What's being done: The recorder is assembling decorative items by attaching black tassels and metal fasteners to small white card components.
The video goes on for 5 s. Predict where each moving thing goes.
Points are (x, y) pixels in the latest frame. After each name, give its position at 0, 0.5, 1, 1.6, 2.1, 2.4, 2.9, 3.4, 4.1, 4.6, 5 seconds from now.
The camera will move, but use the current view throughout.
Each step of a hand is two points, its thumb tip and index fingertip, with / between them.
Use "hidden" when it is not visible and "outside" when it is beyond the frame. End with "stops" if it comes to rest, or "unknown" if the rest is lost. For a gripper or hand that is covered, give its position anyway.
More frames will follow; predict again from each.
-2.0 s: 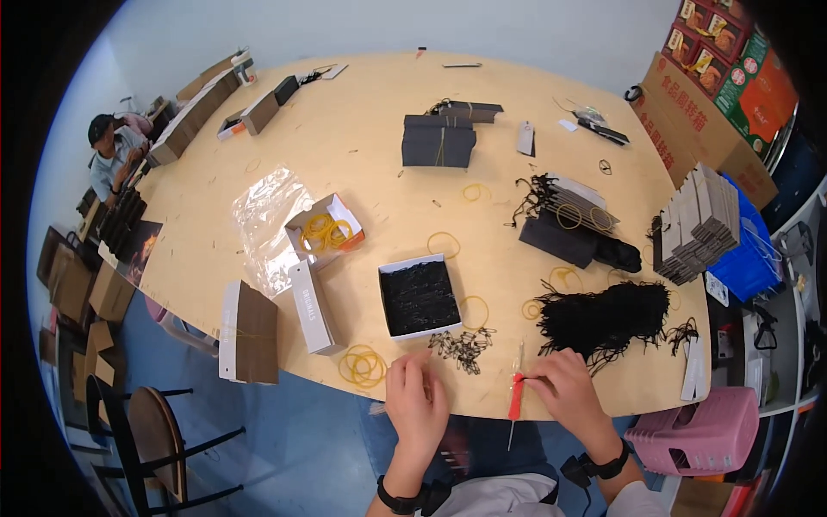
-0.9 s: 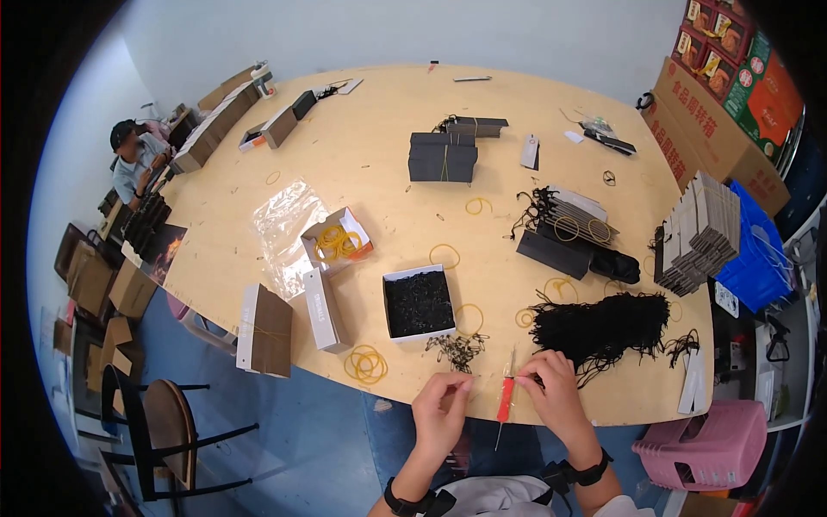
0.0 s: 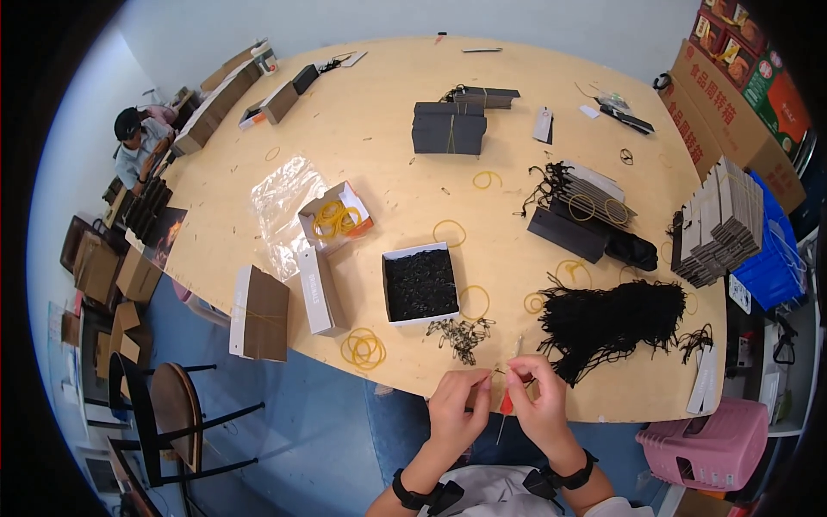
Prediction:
black cord: (507, 374) (503, 378) (495, 389) (562, 374) (541, 395) (543, 397) (543, 399) (542, 405) (547, 405) (549, 412) (552, 419)
left hand: (487, 380)/(486, 374) (491, 386)/(486, 381) (489, 387)/(486, 390) (501, 393)/(500, 395) (529, 412)/(530, 405) (529, 416)/(532, 408) (531, 419)/(534, 412) (533, 424)/(536, 417) (539, 446)/(543, 444) (552, 446)/(553, 445) (542, 419)/(538, 400)
right hand: (509, 374)/(512, 363) (506, 377)/(508, 373) (500, 391)/(505, 386) (608, 375)/(606, 365) (546, 418)/(551, 418) (544, 425)/(547, 426) (544, 426)/(551, 425) (551, 422)/(556, 418) (549, 443)/(550, 436) (549, 449)/(555, 442) (556, 420)/(566, 416)

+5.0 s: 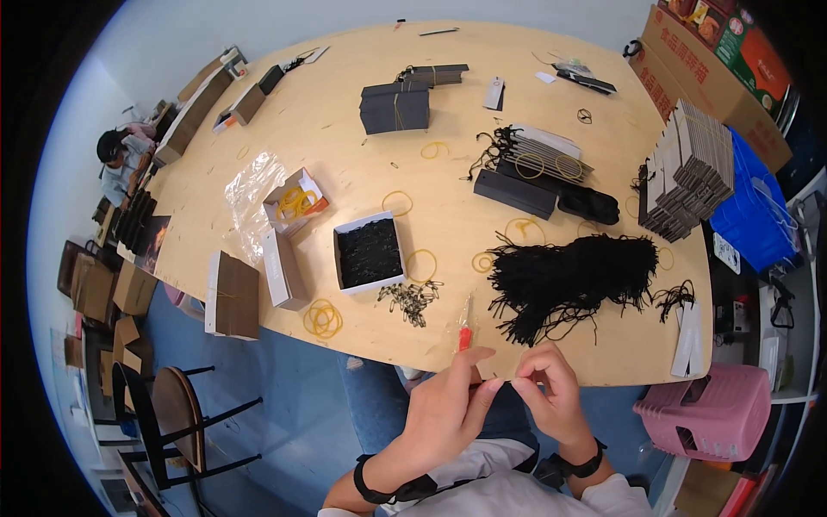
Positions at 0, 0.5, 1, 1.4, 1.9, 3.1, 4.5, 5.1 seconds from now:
black cord: (505, 380) (493, 379) (498, 389) (497, 395) (492, 403) (488, 386) (494, 398) (496, 401)
left hand: (493, 379)/(486, 358) (482, 383)/(479, 381) (493, 396)/(495, 387) (491, 395)/(494, 390) (480, 401)/(487, 401) (482, 394)/(483, 389) (486, 405)/(491, 399) (490, 408)/(496, 402)
right hand: (513, 382)/(522, 377) (513, 371)/(521, 369) (505, 386)/(512, 378) (501, 387)/(504, 385) (495, 397)/(499, 388) (503, 393)/(501, 387) (510, 405)/(502, 393) (504, 408)/(494, 392)

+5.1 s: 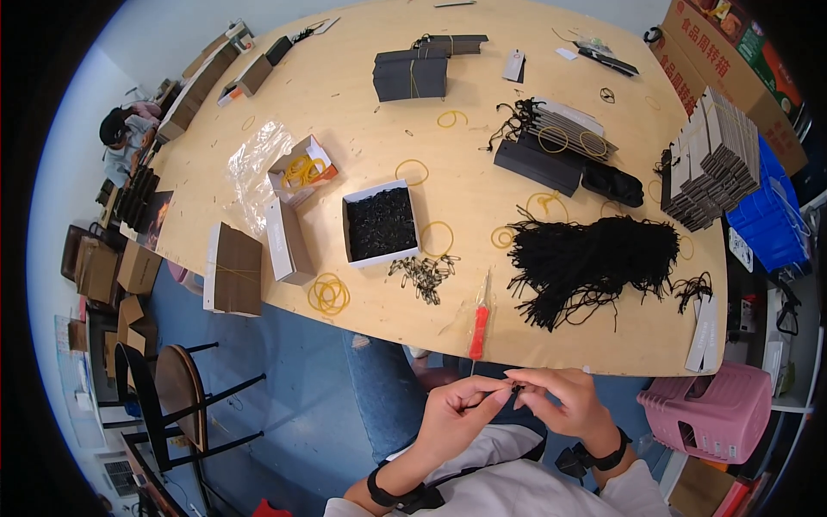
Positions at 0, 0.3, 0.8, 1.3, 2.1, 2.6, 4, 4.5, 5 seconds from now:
black cord: (512, 388) (510, 393) (505, 397) (504, 419) (431, 336) hidden (373, 283) (364, 285) (364, 285)
left hand: (505, 395)/(512, 388) (508, 396)/(513, 387) (491, 390)/(488, 363) (485, 419)/(489, 389) (417, 339)/(420, 337) (394, 307)/(391, 290) (382, 294)/(378, 287) (417, 297)/(410, 293) (421, 294)/(417, 289)
right hand: (520, 395)/(512, 378) (515, 396)/(511, 383) (522, 395)/(519, 390) (527, 417)/(524, 412) (534, 346)/(528, 327) (523, 280)/(528, 276) (511, 305)/(514, 304) (500, 320)/(497, 313) (494, 319)/(490, 313)

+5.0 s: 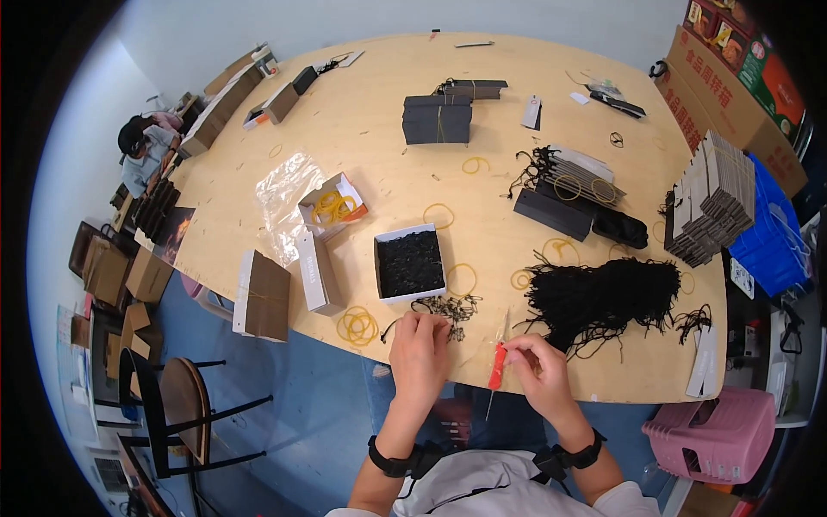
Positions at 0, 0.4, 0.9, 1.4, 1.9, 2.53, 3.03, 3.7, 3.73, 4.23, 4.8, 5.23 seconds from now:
black cord: (509, 349) (509, 347) (499, 350) (501, 353) (502, 357) (502, 356) (501, 361) (493, 360) (499, 358) (525, 356) (530, 380) (525, 374)
small metal safety pin: hidden (462, 331) (488, 355) (491, 356) (493, 358) (493, 358) (498, 359) hidden hidden hidden hidden hidden
left hand: (444, 329)/(441, 324) (459, 343)/(455, 338) (483, 363)/(478, 358) (485, 364)/(481, 359) (491, 367)/(483, 362) (489, 366)/(483, 362) (496, 370)/(491, 365) (468, 355)/(468, 354) (456, 350)/(456, 350) (434, 349)/(435, 352) (518, 386)/(521, 378) (514, 392)/(520, 384)
right hand: (511, 353)/(507, 348) (509, 353)/(507, 343) (505, 354)/(504, 343) (507, 357)/(509, 347) (509, 360)/(511, 349) (506, 361)/(508, 347) (508, 358)/(508, 356) (522, 370)/(525, 366) (527, 374)/(530, 370) (618, 365)/(610, 365) (525, 385)/(529, 381) (550, 373)/(544, 371)

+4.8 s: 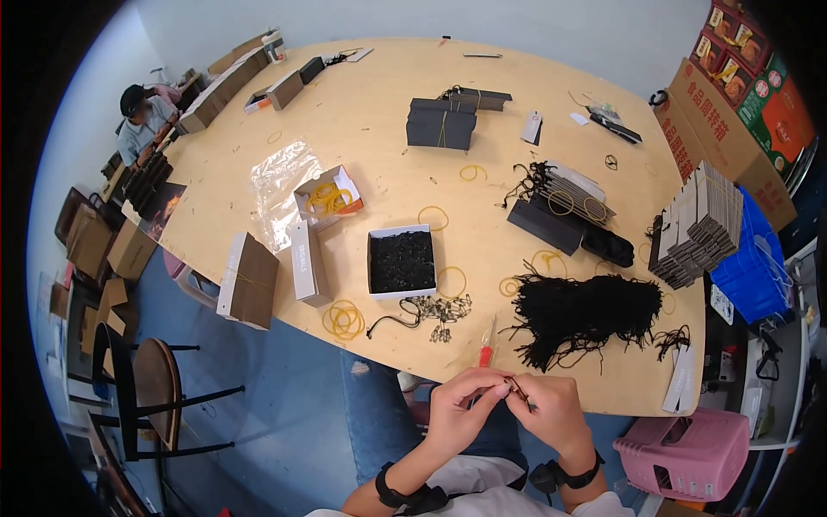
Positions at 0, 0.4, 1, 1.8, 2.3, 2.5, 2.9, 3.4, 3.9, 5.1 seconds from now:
black cord: (513, 385) (508, 379) (505, 376) (505, 428) (504, 403) (500, 394) (494, 395) (500, 405) (496, 409) (488, 394)
left hand: (501, 390)/(505, 383) (497, 396)/(503, 389) (499, 407)/(504, 399) (499, 433)/(505, 433) (496, 405)/(499, 391) (487, 402)/(488, 388) (490, 400)/(494, 395) (497, 415)/(500, 408) (494, 414)/(498, 411) (482, 401)/(481, 388)
right hand: (508, 390)/(512, 386) (533, 379)/(528, 376) (503, 413)/(517, 404) (512, 434)/(508, 423) (511, 405)/(517, 397) (520, 393)/(521, 391) (506, 398)/(511, 393) (506, 402)/(506, 401) (505, 403)/(505, 401) (500, 398)/(505, 393)

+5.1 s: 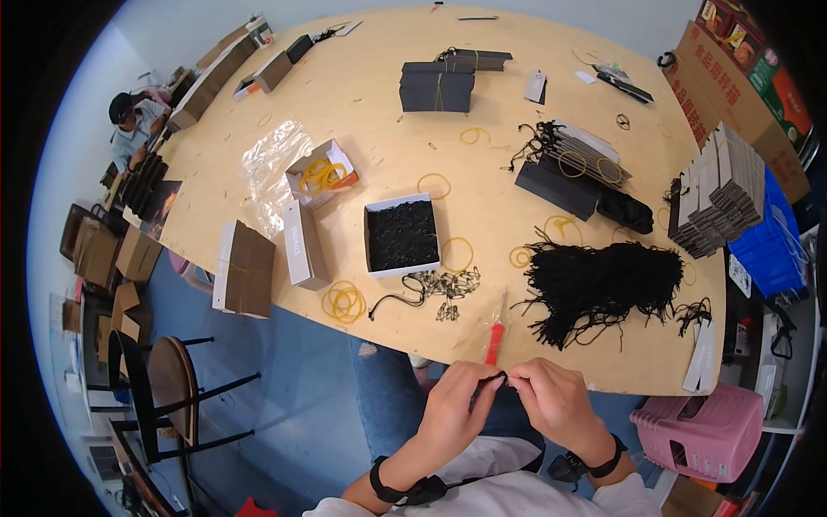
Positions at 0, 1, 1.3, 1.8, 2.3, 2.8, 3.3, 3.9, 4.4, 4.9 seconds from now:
black cord: (500, 376) (485, 377) (487, 379) (480, 393) (477, 396) (488, 385) (500, 410) (429, 292) (413, 298) (413, 298)
black cord: hidden hidden hidden hidden hidden hidden hidden hidden (561, 330) (495, 332)
left hand: (494, 383)/(493, 370) (488, 385)/(494, 381) (496, 390)/(500, 382) (491, 401)/(495, 397) (493, 399)/(497, 392) (486, 392)/(495, 387) (490, 406)/(482, 388) (414, 304)/(423, 286) (438, 317)/(433, 310) (462, 325)/(458, 321)
right hand: (513, 381)/(518, 375) (511, 387)/(506, 374) (513, 391)/(510, 378) (518, 400)/(517, 395) (515, 399)/(515, 392) (502, 407)/(500, 387) (514, 415)/(524, 410) (524, 305)/(526, 298) (565, 318)/(571, 321) (497, 331)/(498, 318)

